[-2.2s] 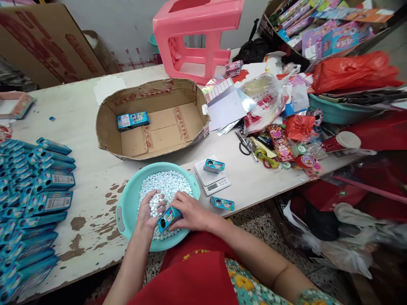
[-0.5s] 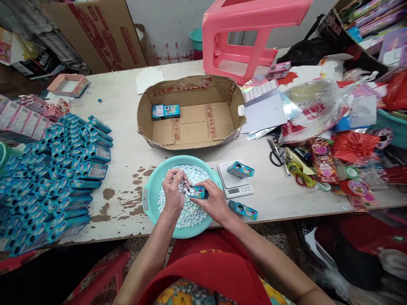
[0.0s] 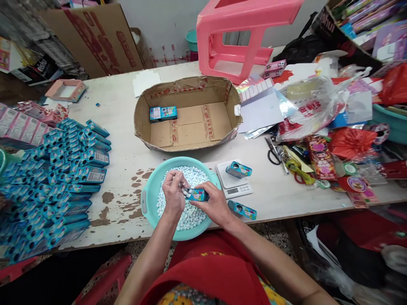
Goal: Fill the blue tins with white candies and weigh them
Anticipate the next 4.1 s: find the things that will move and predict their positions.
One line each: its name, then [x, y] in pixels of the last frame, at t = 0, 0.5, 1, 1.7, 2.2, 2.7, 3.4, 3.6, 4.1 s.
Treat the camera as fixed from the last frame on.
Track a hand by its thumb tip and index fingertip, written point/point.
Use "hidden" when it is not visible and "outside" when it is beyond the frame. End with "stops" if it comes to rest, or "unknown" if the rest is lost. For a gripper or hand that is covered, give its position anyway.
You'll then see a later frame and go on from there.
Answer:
blue candy tin: [196, 195] [203, 189] [202, 180] [190, 194] [188, 190] [187, 194] [193, 188] [192, 194] [269, 177]
right hand: [192, 201]/[194, 191] [199, 196]/[203, 184] [198, 187]/[202, 176] [184, 200]/[187, 188] [182, 198]/[186, 187] [183, 199]/[186, 188] [190, 199]/[192, 186] [192, 201]/[194, 187] [271, 184]/[272, 170]

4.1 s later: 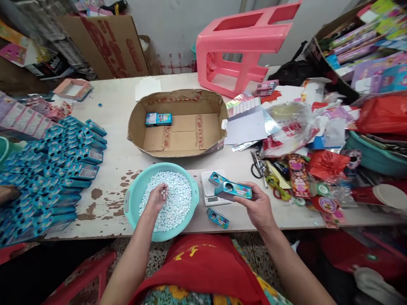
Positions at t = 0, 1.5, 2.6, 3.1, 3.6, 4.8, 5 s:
blue candy tin: [234, 191] [197, 194] [189, 193] [159, 187] [115, 186] stops
blue candy tin: [217, 179] [217, 179] [217, 179] [217, 179] [217, 179] [212, 179] [192, 195]
left hand: [167, 184]/[167, 187] [189, 198]/[191, 196] [165, 190]/[167, 192] [148, 197]/[146, 193] [114, 189]/[110, 193] [158, 181]/[161, 190] [159, 177]/[164, 188]
right hand: [233, 197]/[238, 185] [198, 202]/[201, 190] [186, 200]/[190, 190] [186, 192]/[192, 176] [231, 184]/[233, 180] [207, 185]/[211, 177] [189, 201]/[190, 191]

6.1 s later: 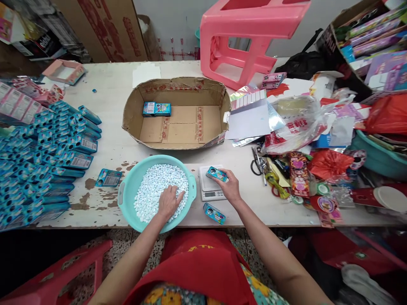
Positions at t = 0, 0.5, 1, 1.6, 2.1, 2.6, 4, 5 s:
blue candy tin: [217, 175] [217, 175] [217, 175] [189, 181] [184, 181] [184, 180] [106, 179] [106, 179]
blue candy tin: [214, 213] [214, 213] [214, 213] [214, 213] [214, 213] [214, 213] [214, 213] [182, 190]
left hand: [183, 193]/[179, 190] [156, 179]/[158, 183] [163, 176]/[164, 181] [166, 172]/[174, 171] [158, 182]/[159, 185] [159, 192]/[157, 173] [168, 186]/[168, 191] [154, 170]/[161, 179]
right hand: [215, 177]/[219, 170] [220, 217]/[223, 202] [221, 192]/[229, 180] [186, 188]/[187, 178] [180, 191]/[184, 180] [175, 190]/[179, 179] [233, 181]/[238, 174] [175, 196]/[177, 186]

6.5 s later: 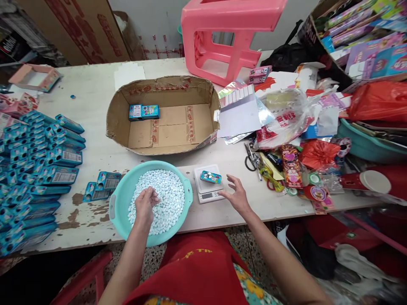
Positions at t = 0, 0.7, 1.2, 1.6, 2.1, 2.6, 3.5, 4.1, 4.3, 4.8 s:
blue candy tin: [211, 177] [211, 177] [199, 178] [177, 189] [171, 189] [202, 181] [210, 176] [210, 175] [181, 182] [90, 215]
left hand: [154, 187]/[154, 191] [163, 189]/[162, 192] [156, 181]/[168, 179] [148, 183]/[153, 183] [142, 188]/[142, 184] [158, 190]/[156, 185] [167, 194]/[167, 191] [164, 199]/[165, 195] [162, 205]/[154, 186] [91, 218]/[80, 218]
right hand: [219, 191]/[226, 176] [228, 195]/[231, 187] [200, 186]/[201, 177] [174, 197]/[173, 189] [171, 199]/[172, 188] [199, 189]/[204, 179] [245, 192]/[245, 187] [210, 182]/[215, 173] [179, 192]/[181, 181] [170, 194]/[169, 196]

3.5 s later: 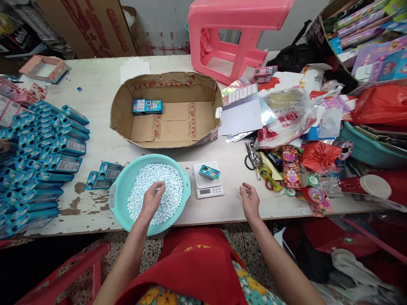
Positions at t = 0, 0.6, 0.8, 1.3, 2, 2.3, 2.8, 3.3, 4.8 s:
blue candy tin: [209, 172] [209, 171] [181, 175] [92, 202] [100, 196] stops
blue candy tin: [140, 106] [140, 106] [140, 106] [140, 106] [140, 106] [140, 106] [140, 109] [144, 116] [182, 194]
blue candy tin: [154, 106] [154, 106] [154, 106] [154, 106] [154, 106] [154, 106] [154, 106] [163, 114] [172, 138]
left hand: [165, 186]/[166, 183] [163, 190]/[164, 187] [160, 194]/[153, 176] [92, 205]/[82, 204] [111, 198]/[115, 196] [91, 201]/[95, 199] [120, 204]/[119, 196] [124, 203]/[123, 196] [158, 187]/[153, 187]
right hand: [242, 188]/[243, 184] [208, 176]/[214, 168] [177, 183]/[180, 172] [169, 187]/[168, 188] [121, 193]/[127, 194] [131, 146]/[135, 141] [135, 117]/[134, 103] [139, 125]/[141, 109] [173, 195]/[179, 186]

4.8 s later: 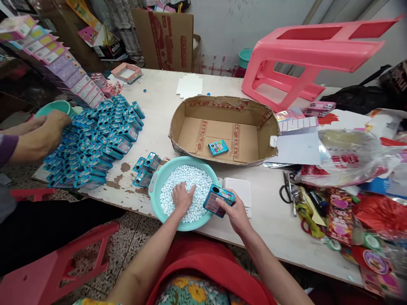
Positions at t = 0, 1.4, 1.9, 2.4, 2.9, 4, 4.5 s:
blue candy tin: [218, 200] [199, 191] [199, 187] [205, 188] [205, 193] [196, 196] [196, 190]
left hand: [194, 187]/[187, 185] [187, 169]/[188, 176] [188, 166]/[189, 169] [189, 165]/[190, 167] [191, 185]/[188, 189] unknown
right hand: [218, 199]/[221, 192] [193, 197]/[196, 187] [195, 192]/[197, 183] [201, 191]/[206, 182] [202, 195]/[206, 187] [193, 198]/[196, 190] [192, 195]/[194, 187]

